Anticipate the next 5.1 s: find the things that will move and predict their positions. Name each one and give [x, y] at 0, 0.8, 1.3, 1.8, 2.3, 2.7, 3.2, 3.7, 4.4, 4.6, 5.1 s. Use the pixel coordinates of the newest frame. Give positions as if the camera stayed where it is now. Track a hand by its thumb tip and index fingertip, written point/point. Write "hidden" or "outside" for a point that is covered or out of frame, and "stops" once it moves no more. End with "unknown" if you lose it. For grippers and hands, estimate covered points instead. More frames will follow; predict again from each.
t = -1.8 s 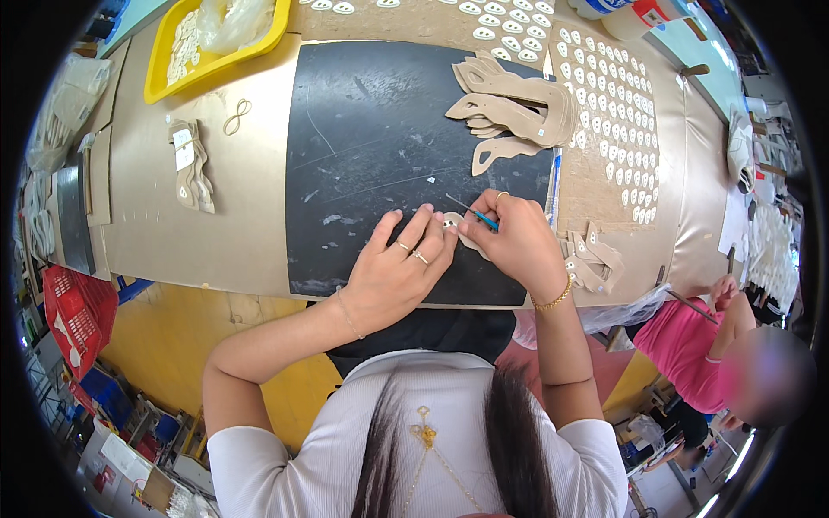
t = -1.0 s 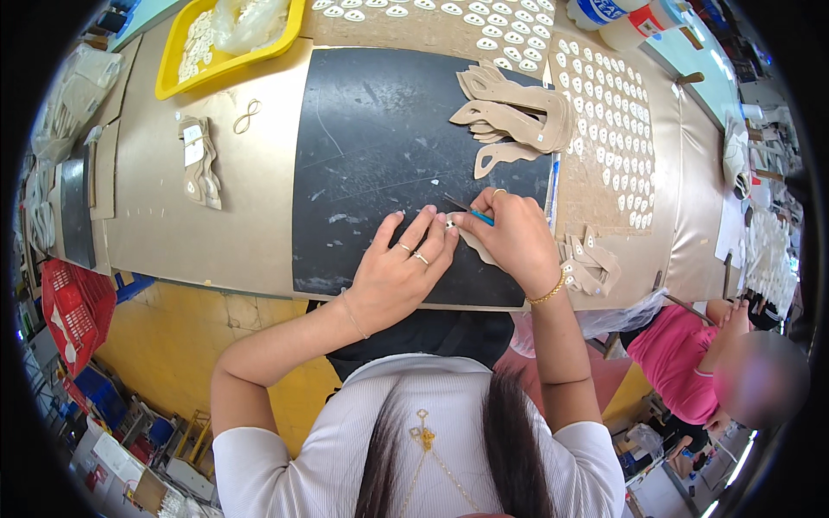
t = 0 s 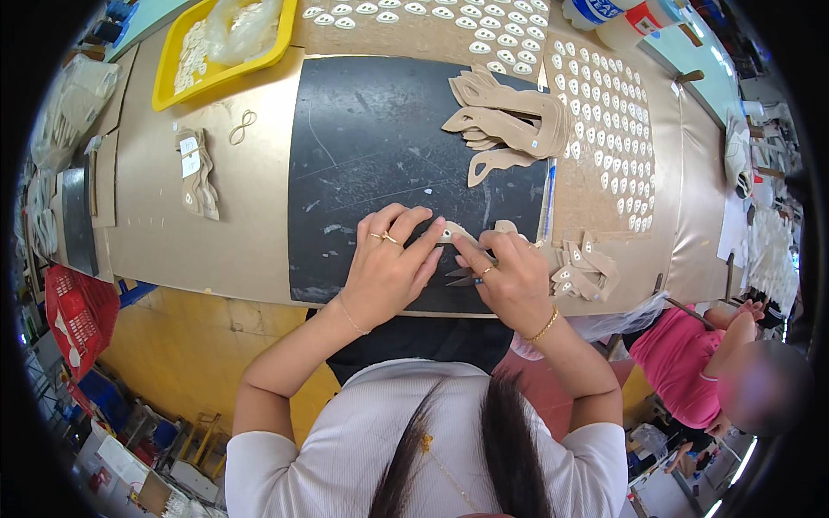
blue-handled thread snips: [471, 277] [572, 37] [563, 21] [653, 68] [684, 248] [678, 263] [654, 232] [515, 231] [730, 241] [736, 208] [689, 174]
cardboard sheet of white pieces: [434, 26] [434, 26] outside outside [751, 167] [697, 194] [703, 196] stops
wavy beige fabric strip: [497, 233] [499, 253] [499, 253] [499, 253] [499, 253] [499, 253] [499, 253] [493, 259] [706, 261] [719, 236] [672, 157]
small white two-hole piece: [447, 233] [441, 232] [441, 232] [441, 232] [441, 232] [441, 232] [441, 232] [441, 232] [665, 253] hidden hidden
left hand: [431, 253]/[443, 224] [415, 219]/[398, 157] [411, 211]/[397, 154] [395, 203]/[384, 150] [396, 203]/[391, 152] [396, 206]/[392, 153] [404, 212]/[401, 161] [407, 214]/[405, 162] [400, 218]/[409, 171] [396, 213]/[401, 165] [390, 211]/[394, 162]
right hand: [469, 263]/[459, 238] [557, 26]/[546, 34] [536, 6]/[536, 17] [644, 43]/[630, 42] [699, 239]/[697, 225] [688, 248]/[684, 242] [644, 216]/[640, 211] [486, 233]/[504, 227] [708, 239]/[715, 235] [719, 209]/[723, 210] [672, 161]/[674, 164]

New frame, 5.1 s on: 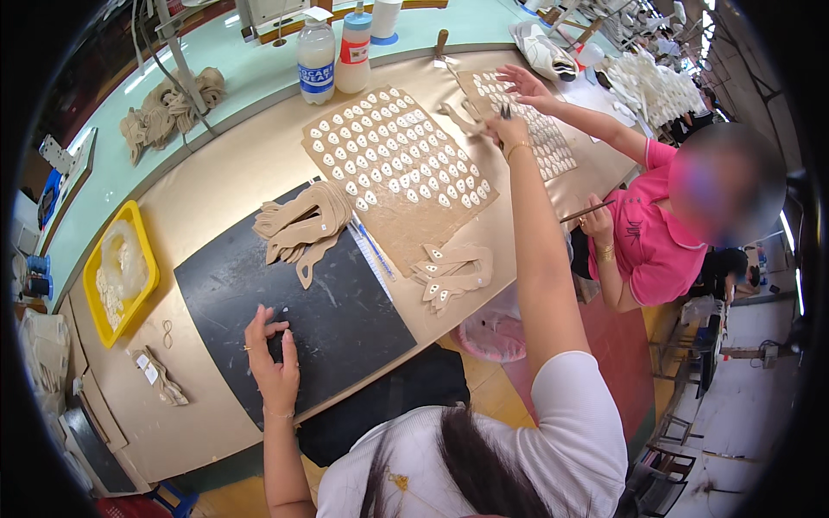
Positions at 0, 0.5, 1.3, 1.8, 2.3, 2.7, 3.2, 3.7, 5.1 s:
blue-handled thread snips: [505, 113] [446, 117] [378, 192] [374, 194] [401, 182] [385, 191] [396, 184] [388, 189] [384, 186]
wavy beige fabric strip: [469, 119] [502, 130] [571, 157] [571, 157] [571, 157] hidden hidden hidden hidden
left hand: [284, 336]/[261, 304] [276, 296]/[266, 274] [416, 281]/[412, 260] [420, 281]/[412, 259] [419, 279]/[412, 253] [414, 274]/[410, 256] [409, 274]/[413, 253] [409, 273]/[411, 254] [397, 279]/[398, 262]
right hand: [484, 118]/[489, 118] [423, 130]/[425, 127] [390, 186]/[391, 188] [385, 186]/[388, 189] [402, 198]/[395, 185] [397, 185]/[393, 185] [401, 197]/[390, 186] [400, 184]/[391, 183] [396, 195]/[379, 188]

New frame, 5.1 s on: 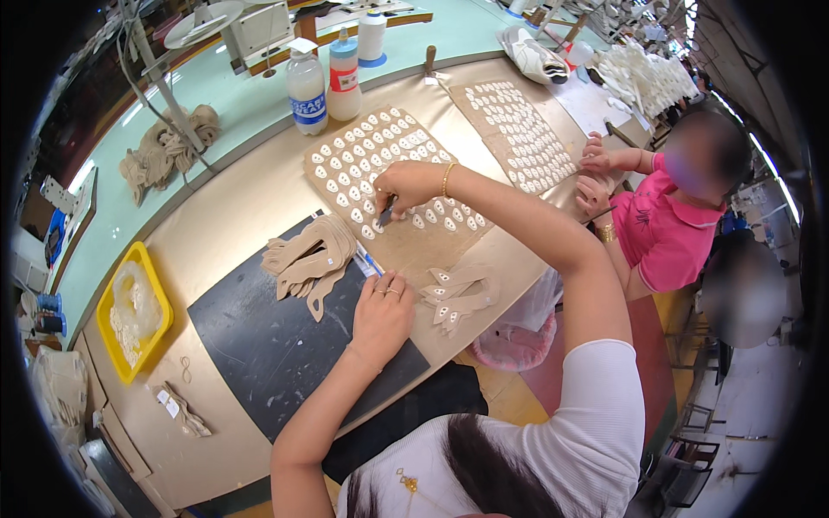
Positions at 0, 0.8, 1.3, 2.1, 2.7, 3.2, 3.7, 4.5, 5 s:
blue-handled thread snips: [387, 211] [404, 238] [344, 348] [315, 263] [321, 272] [338, 319] [337, 330] stops
wavy beige fabric strip: hidden hidden [326, 252] [306, 269] [306, 267] [343, 329] [341, 345] stops
small white two-hole piece: [378, 225] [377, 255] [330, 355] stops
left hand: [408, 303]/[407, 286] [416, 302]/[414, 285] [368, 387]/[356, 375] [332, 360]/[322, 355] [317, 375]/[305, 363] [329, 386]/[318, 375] [339, 391]/[328, 371] [342, 394]/[333, 365] [339, 384]/[332, 367]
right hand: [400, 219]/[382, 213] [405, 255]/[388, 240] [356, 352]/[352, 339] [306, 272]/[302, 259] [315, 280]/[302, 268] [332, 340]/[330, 328] [329, 351]/[332, 337] [337, 352]/[337, 334] [338, 346]/[340, 329]

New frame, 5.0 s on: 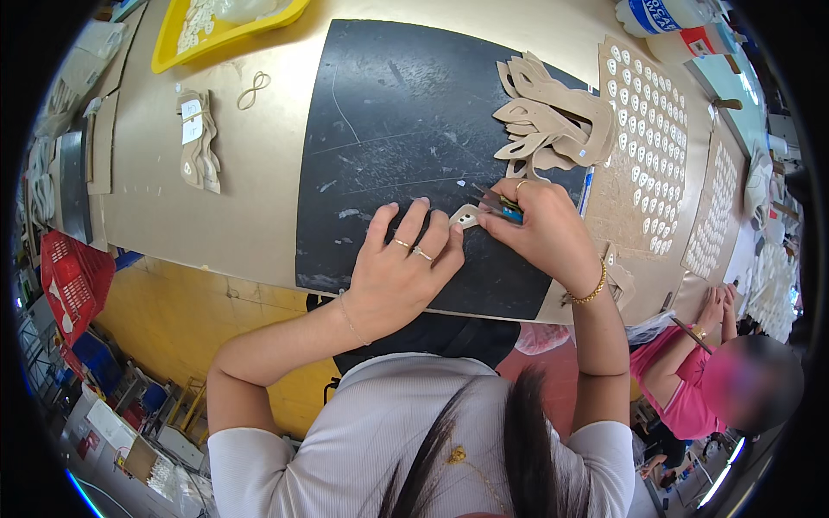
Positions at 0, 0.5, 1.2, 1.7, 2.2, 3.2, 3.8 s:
blue-handled thread snips: [500, 206] [492, 200] [486, 198] [484, 198] [480, 191] [634, 289] [684, 312]
wavy beige fabric strip: [477, 216] [474, 213] [472, 213] [471, 214] [476, 216] [626, 285] [671, 277]
left hand: [440, 254]/[452, 232] [440, 261]/[458, 228] [434, 257]/[455, 219] [441, 248]/[461, 214] [441, 240]/[458, 209] [419, 221]/[431, 176] [414, 214]/[430, 175]
right hand: [480, 219]/[495, 203] [476, 216]/[497, 201] [474, 218]/[488, 199] [467, 211]/[490, 198] [473, 207]/[487, 188] [618, 284]/[619, 272] [682, 297]/[681, 290]

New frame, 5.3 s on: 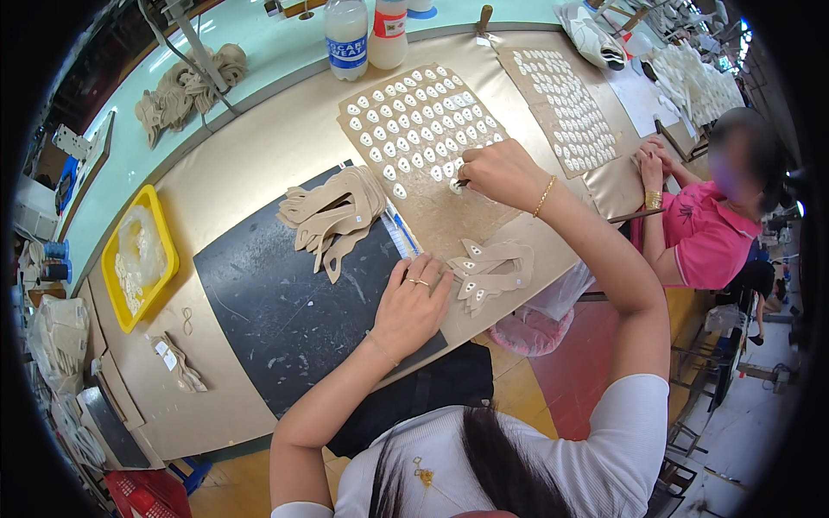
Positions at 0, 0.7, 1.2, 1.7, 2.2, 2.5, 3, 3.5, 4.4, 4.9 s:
blue-handled thread snips: [462, 181] [455, 183] [443, 225] [346, 322] [346, 330] [375, 248] [350, 255] [345, 299] [345, 302] [352, 296]
wavy beige fabric strip: hidden hidden hidden [347, 212] [347, 212] [347, 212] [358, 259] [343, 260] [346, 259] [349, 263]
small white two-hole piece: [456, 186] [451, 187] [429, 224] [327, 322] [329, 318] stops
left hand: [443, 297]/[448, 273] [435, 295]/[446, 272] [438, 302]/[449, 280] [332, 352]/[321, 333] [334, 343]/[327, 322] [334, 337]/[325, 322] [324, 345]/[308, 334] [338, 358]/[325, 339] stops
right hand: [473, 182]/[475, 180] [461, 187]/[458, 182] [452, 234]/[452, 225] [342, 329]/[345, 318] [348, 336]/[346, 314] [366, 248]/[339, 238] [333, 281]/[341, 275] [332, 314]/[341, 301] [336, 312]/[343, 301] [345, 313]/[349, 293]

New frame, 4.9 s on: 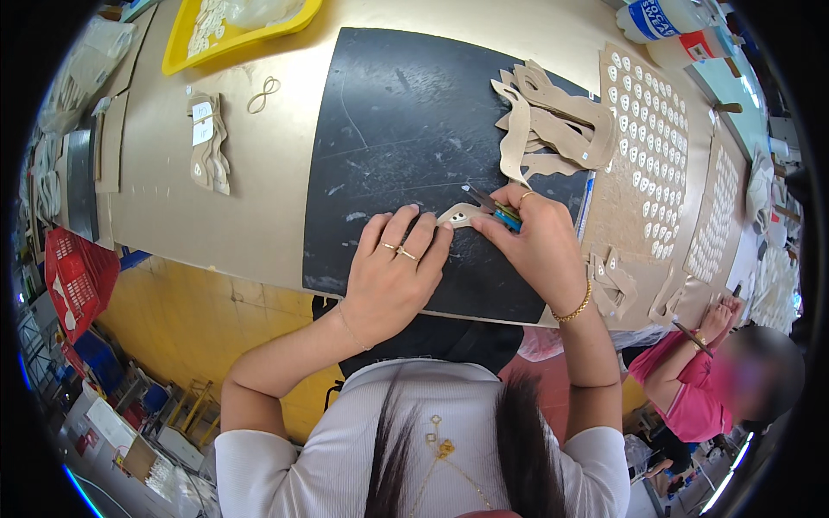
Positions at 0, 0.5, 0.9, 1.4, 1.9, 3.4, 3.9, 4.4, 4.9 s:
blue-handled thread snips: [496, 210] [497, 209] [498, 208] [494, 202] [509, 198] [481, 273] [543, 229] [574, 228] [713, 308]
wavy beige fabric strip: [518, 177] [517, 174] [516, 172] [512, 166] [513, 176] [528, 193] [521, 192] [535, 200] [680, 282]
small white two-hole piece: [459, 218] [460, 217] [460, 215] [459, 216] [459, 216] [459, 212] [460, 211] [504, 231] hidden
left hand: [433, 258]/[443, 227] [436, 259]/[445, 227] [436, 258]/[443, 227] [435, 259]/[450, 227] [433, 260]/[456, 224] [430, 250]/[445, 217] [433, 243]/[449, 210] [411, 222]/[411, 168] [406, 216]/[412, 170]
right hand: [476, 221]/[493, 203] [478, 219]/[499, 206] [476, 214]/[499, 202] [474, 211]/[494, 198] [492, 207]/[499, 186] [491, 245]/[467, 210] [530, 212]/[522, 179] [557, 227]/[574, 212] [709, 294]/[701, 295]

